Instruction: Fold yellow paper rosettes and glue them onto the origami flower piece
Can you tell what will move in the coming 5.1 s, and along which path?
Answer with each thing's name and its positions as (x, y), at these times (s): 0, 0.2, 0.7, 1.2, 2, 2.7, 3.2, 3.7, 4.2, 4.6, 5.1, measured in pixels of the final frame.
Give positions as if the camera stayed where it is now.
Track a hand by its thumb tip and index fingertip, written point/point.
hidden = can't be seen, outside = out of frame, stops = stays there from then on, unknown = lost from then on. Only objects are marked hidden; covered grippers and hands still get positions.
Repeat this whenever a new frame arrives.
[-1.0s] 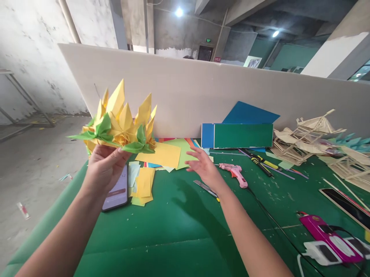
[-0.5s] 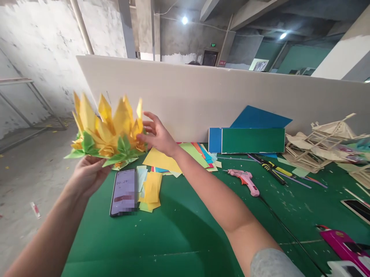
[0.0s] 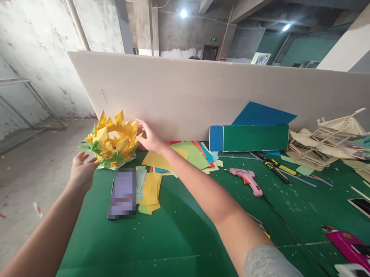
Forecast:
bunch of yellow, green and pale paper sheets: (175, 157) (175, 157) (175, 157) (175, 157) (177, 151) (177, 149) (178, 147) (178, 143) stops
left hand: (100, 163)/(86, 148) (104, 166)/(92, 151) (139, 185)/(138, 177) (180, 184)/(185, 180) (176, 161)/(181, 162) (171, 158)/(179, 156) (174, 164)/(179, 156) (167, 160)/(174, 150) (166, 158)/(172, 148) (165, 155)/(171, 145) (175, 158)/(182, 151)
right hand: (137, 135)/(132, 119) (149, 147)/(143, 129) (193, 153)/(188, 154) (200, 171)/(198, 159) (210, 159)/(208, 160) (208, 163)/(203, 163) (204, 166)/(200, 163) (193, 163)/(192, 156) (178, 168)/(179, 163) (175, 170)/(176, 158) (185, 167)/(185, 161)

